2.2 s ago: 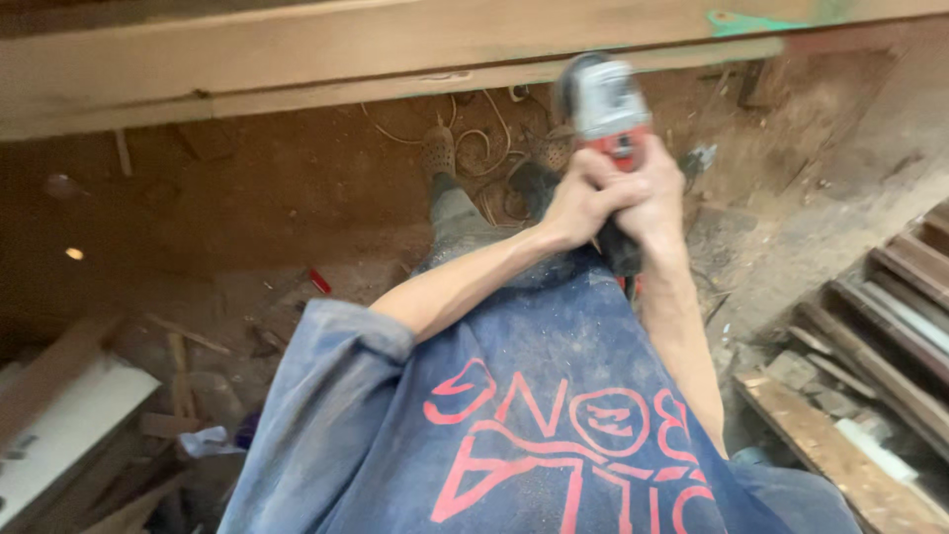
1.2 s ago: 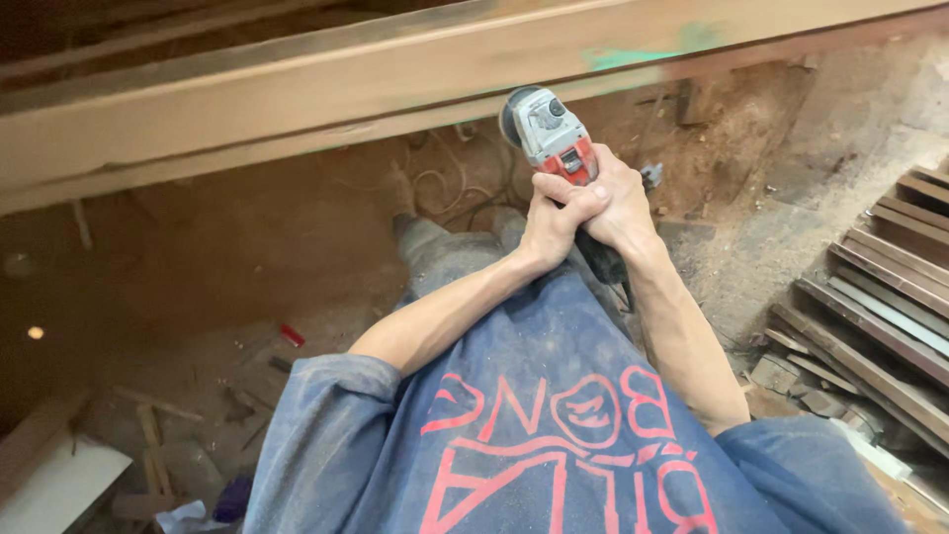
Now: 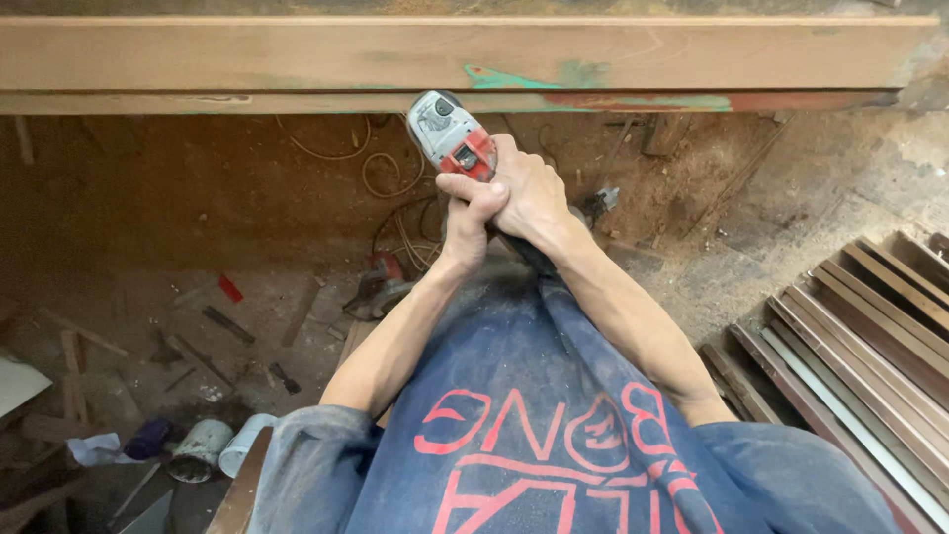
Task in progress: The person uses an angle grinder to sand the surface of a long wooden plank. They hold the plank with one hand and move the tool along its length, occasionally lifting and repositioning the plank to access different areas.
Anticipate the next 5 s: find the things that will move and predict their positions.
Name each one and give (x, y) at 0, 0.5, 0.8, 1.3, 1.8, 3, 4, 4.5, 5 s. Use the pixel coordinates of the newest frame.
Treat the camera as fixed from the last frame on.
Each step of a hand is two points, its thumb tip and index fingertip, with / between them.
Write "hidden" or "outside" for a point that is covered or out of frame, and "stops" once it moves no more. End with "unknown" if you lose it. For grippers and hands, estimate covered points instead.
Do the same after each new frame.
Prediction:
grey and red angle grinder: (473, 160) (700, 174) (862, 179) (820, 177) (511, 157) (900, 185) (840, 188) (806, 194) (812, 183)
left hand: (502, 193)/(505, 163) (731, 211)/(727, 184) (904, 214)/(886, 198) (847, 214)/(829, 201) (540, 187)/(538, 153) (924, 227)/(901, 212) (858, 231)/(842, 210) (820, 236)/(788, 237) (839, 223)/(821, 205)
right hand: (449, 184)/(498, 152) (667, 183)/(697, 173) (826, 181)/(839, 180) (791, 180)/(809, 174) (490, 184)/(536, 152) (876, 179)/(888, 180) (810, 184)/(825, 182) (792, 190)/(814, 185) (781, 186)/(804, 177)

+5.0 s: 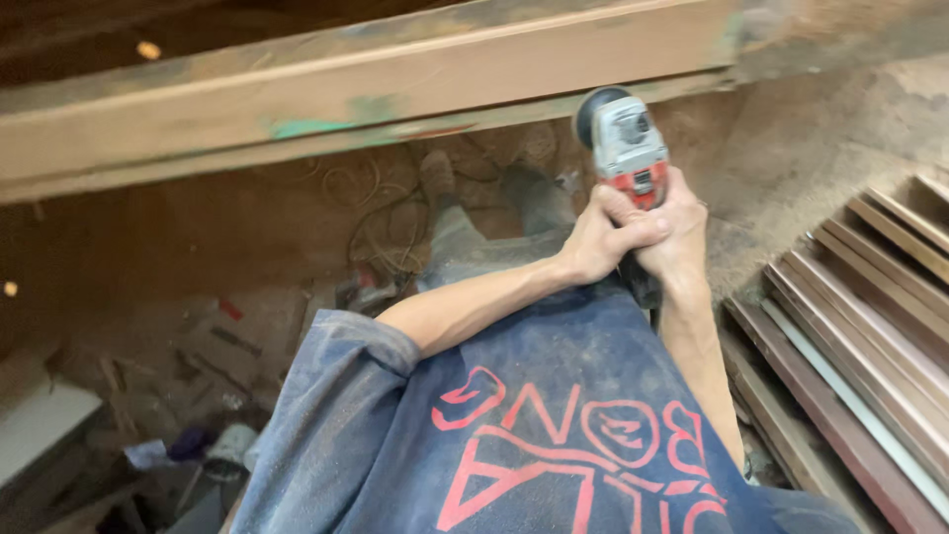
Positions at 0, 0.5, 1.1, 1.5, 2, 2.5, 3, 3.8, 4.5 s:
grey and red angle grinder: (639, 185) (336, 206) (514, 202) (397, 210) (490, 204) (237, 214) (421, 200) (704, 175) (299, 213)
left hand: (659, 229)/(659, 206) (360, 233)/(372, 194) (526, 241)/(539, 214) (421, 248)/(434, 213) (499, 243)/(511, 220) (257, 242)/(278, 197) (438, 231)/(455, 203) (727, 213)/(725, 191) (321, 242)/(336, 209)
right hand: (602, 194)/(642, 175) (312, 239)/(362, 188) (478, 205)/(518, 194) (370, 233)/(427, 190) (451, 210)/(497, 195) (214, 247)/(274, 199) (380, 222)/(441, 195) (675, 172)/(696, 169) (261, 240)/(320, 197)

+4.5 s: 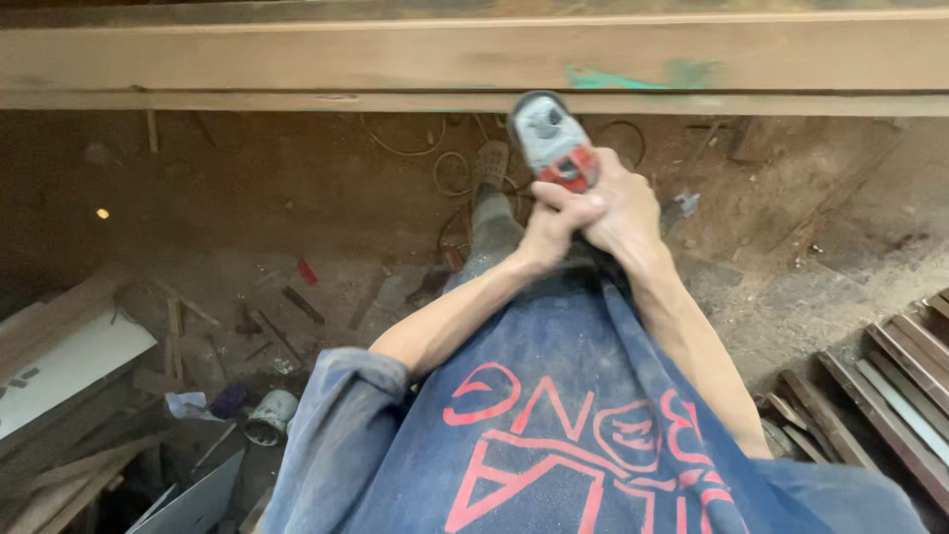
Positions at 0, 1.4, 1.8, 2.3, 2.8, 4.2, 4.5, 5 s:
grey and red angle grinder: (569, 172) (435, 178) (550, 180) (403, 164) (434, 161) (864, 104) outside (936, 95)
left hand: (594, 205)/(598, 175) (453, 209)/(465, 178) (562, 218)/(575, 207) (424, 192)/(435, 160) (450, 193)/(466, 160) (734, 47)/outside (746, 41)/outside (748, 39)/outside
right hand: (537, 191)/(587, 160) (404, 199)/(459, 164) (521, 182)/(558, 172) (370, 181)/(424, 147) (399, 184)/(457, 159) (836, 125)/(911, 73) outside (910, 102)/outside

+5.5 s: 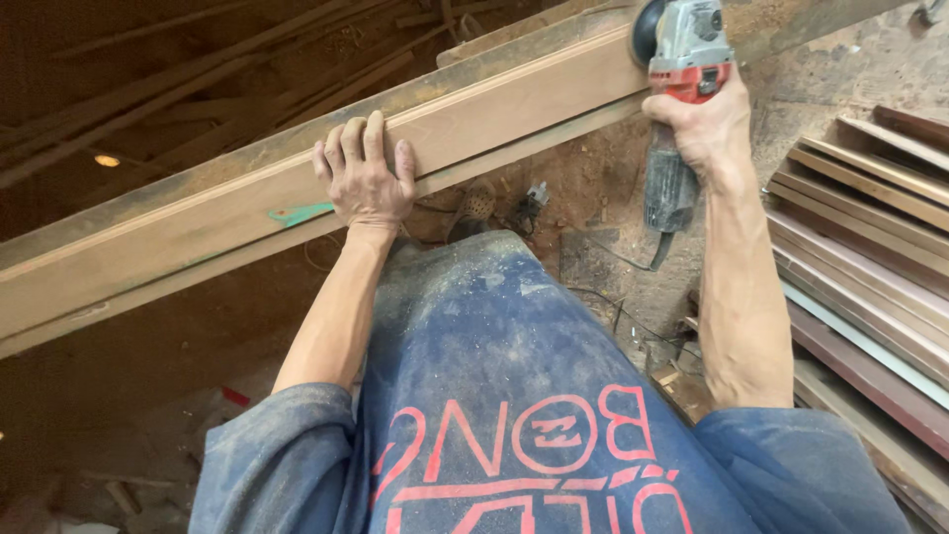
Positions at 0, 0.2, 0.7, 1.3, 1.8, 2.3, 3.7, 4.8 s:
grey and red angle grinder: (685, 98) (699, 88) (545, 153) (690, 125) (530, 169) (506, 162) (401, 207) (360, 218)
left hand: (404, 141)/(376, 112) (403, 140)/(377, 110) (406, 141)/(379, 113) (405, 144)/(379, 114) (404, 140)/(377, 111) (388, 139)/(364, 111) (272, 175)/(253, 155) (204, 198)/(173, 175)
right hand: (652, 103)/(692, 63) (665, 96)/(702, 59) (528, 172)/(569, 118) (660, 135)/(696, 103) (516, 189)/(554, 135) (478, 190)/(515, 134) (386, 235)/(423, 175) (334, 244)/(375, 191)

